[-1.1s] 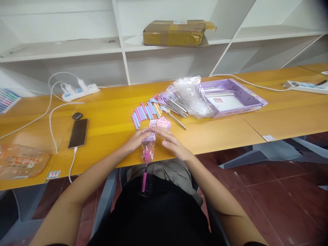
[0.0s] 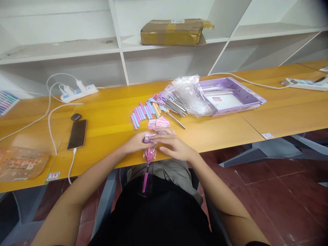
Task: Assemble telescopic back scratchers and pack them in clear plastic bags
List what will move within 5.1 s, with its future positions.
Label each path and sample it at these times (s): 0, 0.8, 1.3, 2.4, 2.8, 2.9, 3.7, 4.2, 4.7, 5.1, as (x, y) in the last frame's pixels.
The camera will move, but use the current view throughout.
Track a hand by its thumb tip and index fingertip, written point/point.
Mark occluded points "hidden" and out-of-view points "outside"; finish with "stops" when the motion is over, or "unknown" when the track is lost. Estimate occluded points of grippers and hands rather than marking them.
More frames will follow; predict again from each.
telescopic metal rod with purple claw: hidden hidden hidden hidden hidden hidden hidden hidden (174, 105) (188, 95)
left hand: (156, 146)/(155, 141) (155, 141)/(157, 141) (155, 148)/(155, 137) (147, 132)/(147, 128) (139, 127)/(140, 127) (135, 125)/(135, 124) (129, 122)/(129, 121) (131, 123)/(131, 122) (131, 123)/(132, 121) (133, 124)/(135, 122)
right hand: (158, 149)/(147, 140) (164, 148)/(152, 141) (162, 139)/(160, 142) unknown

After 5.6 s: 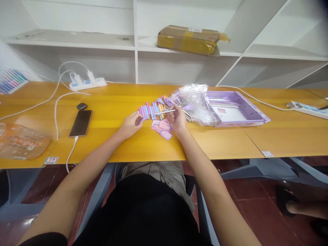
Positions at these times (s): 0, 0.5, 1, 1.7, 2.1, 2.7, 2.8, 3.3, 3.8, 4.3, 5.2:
telescopic metal rod with purple claw: (173, 111) (170, 112) (170, 112) (169, 112) (168, 113) (167, 113) (167, 114) (167, 114) (166, 114) (166, 115) (163, 119)
right hand: (175, 101)/(172, 110) (171, 103)/(168, 112) (171, 103)/(167, 113) (168, 105)/(165, 113) (166, 107)/(163, 114) (166, 107)/(163, 114) (166, 107)/(162, 114) (166, 107)/(161, 115) (165, 107)/(160, 116) (165, 107)/(158, 116) (181, 101)/(175, 109)

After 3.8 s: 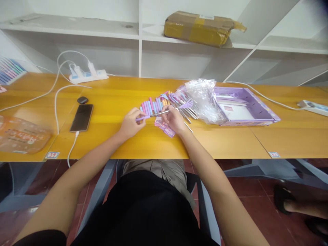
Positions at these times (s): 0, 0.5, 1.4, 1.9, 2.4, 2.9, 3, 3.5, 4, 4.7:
purple handle grip: (143, 118) (143, 118) (142, 119) (142, 119) (142, 121) (144, 122) stops
telescopic metal rod with purple claw: (171, 110) (171, 111) (167, 115) (165, 117) (163, 118) (161, 120) (161, 120) (161, 122) (159, 121) (160, 124)
left hand: (143, 120)/(147, 117) (143, 120)/(147, 117) (142, 120)/(146, 118) (142, 121)/(146, 119) (142, 122)/(146, 120) (143, 124)/(147, 121) (143, 125)/(147, 122) (145, 126)/(148, 123) (147, 124)/(148, 122) (145, 125)/(142, 126)
right hand: (170, 102)/(163, 112) (170, 102)/(162, 112) (187, 97)/(180, 105) (181, 99)/(176, 108) (174, 104)/(171, 110) (169, 108)/(166, 114) (169, 109)/(166, 115) (165, 113)/(162, 116) (163, 112)/(159, 114) (177, 122)/(172, 122)

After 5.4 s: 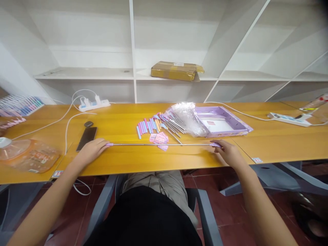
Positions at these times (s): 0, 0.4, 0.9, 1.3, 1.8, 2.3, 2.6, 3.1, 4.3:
purple handle grip: (107, 145) (114, 145) (142, 148) (141, 150) (111, 145) (110, 149) (112, 148) (144, 148) (101, 151)
telescopic metal rod with purple claw: (164, 144) (165, 143) (154, 146) (153, 148) (163, 143) (164, 148) (164, 147) (156, 145) (162, 146)
left hand: (110, 147)/(110, 145) (116, 147)/(118, 146) (143, 149)/(144, 149) (142, 152)/(143, 151) (111, 146)/(113, 145) (111, 152)/(111, 150) (113, 151)/(114, 150) (140, 149)/(143, 148) (98, 150)/(97, 154)
right hand: (215, 146)/(210, 143) (213, 144)/(207, 142) (167, 146)/(166, 144) (165, 149)/(166, 148) (211, 144)/(210, 143) (217, 148)/(219, 151) (217, 148)/(218, 150) (177, 144)/(176, 144) (220, 143)/(219, 138)

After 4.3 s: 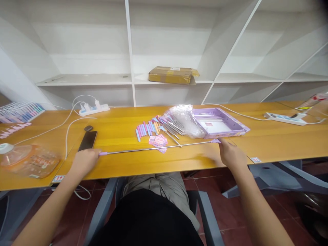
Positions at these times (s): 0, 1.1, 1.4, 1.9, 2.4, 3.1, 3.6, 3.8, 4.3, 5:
purple handle grip: (101, 154) (144, 150) (146, 139) (141, 133) (144, 133) (143, 133) (147, 136) (150, 138) (153, 136) hidden
telescopic metal rod with purple claw: (161, 148) (156, 147) (158, 133) (149, 123) (151, 123) (151, 121) (153, 125) (157, 127) (160, 123) (153, 128)
clear plastic bag: hidden hidden hidden hidden (187, 122) (188, 123) (167, 127) (168, 127) (167, 117) (142, 111)
left hand: (98, 153)/(97, 157) (141, 151)/(143, 155) (146, 140)/(145, 142) (143, 134)/(143, 139) (145, 134)/(144, 138) (146, 133)/(148, 134) (154, 140)/(153, 142) (159, 147)/(156, 147) (154, 139)/(149, 141) (148, 131)/(147, 132)
right hand: (218, 143)/(218, 139) (172, 150)/(171, 151) (171, 131)/(172, 133) (173, 126)/(175, 123) (178, 122)/(177, 123) (187, 116)/(186, 117) (165, 115)/(166, 116) (164, 117)/(164, 120) (158, 119)/(155, 120) (146, 132)/(148, 131)

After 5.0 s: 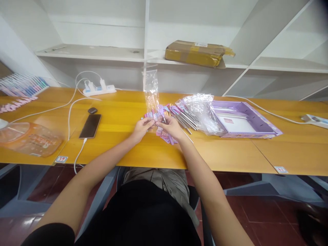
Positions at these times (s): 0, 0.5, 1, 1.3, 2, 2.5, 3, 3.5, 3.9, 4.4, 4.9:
purple handle grip: hidden hidden hidden hidden hidden (164, 123) (157, 123) (151, 124) (151, 121) (147, 116) (145, 114)
telescopic metal rod with purple claw: (163, 118) (156, 124) (157, 125) (156, 125) (158, 123) (147, 113) (141, 112) (140, 108) (138, 106) (134, 101) (136, 99)
clear plastic bag: (152, 96) (128, 92) (127, 95) (128, 94) (132, 95) (122, 94) (124, 97) (130, 96) (137, 104) (138, 104) (137, 101)
left hand: (156, 121)/(154, 122) (144, 110)/(142, 114) (146, 112)/(145, 113) (146, 111)/(145, 113) (149, 114)/(149, 116) (136, 105)/(136, 108) (129, 103)/(130, 105) (142, 109)/(143, 112) (153, 117)/(152, 119) (156, 121)/(153, 123) (154, 118)/(150, 120)
right hand: (155, 122)/(156, 120) (154, 124)/(156, 132) (154, 124)/(152, 129) (153, 125)/(152, 129) (154, 123)/(153, 125) (159, 120)/(159, 120) (164, 133)/(158, 122) (154, 138)/(153, 126) (153, 132)/(154, 117) (151, 130)/(155, 116) (154, 125)/(156, 126)

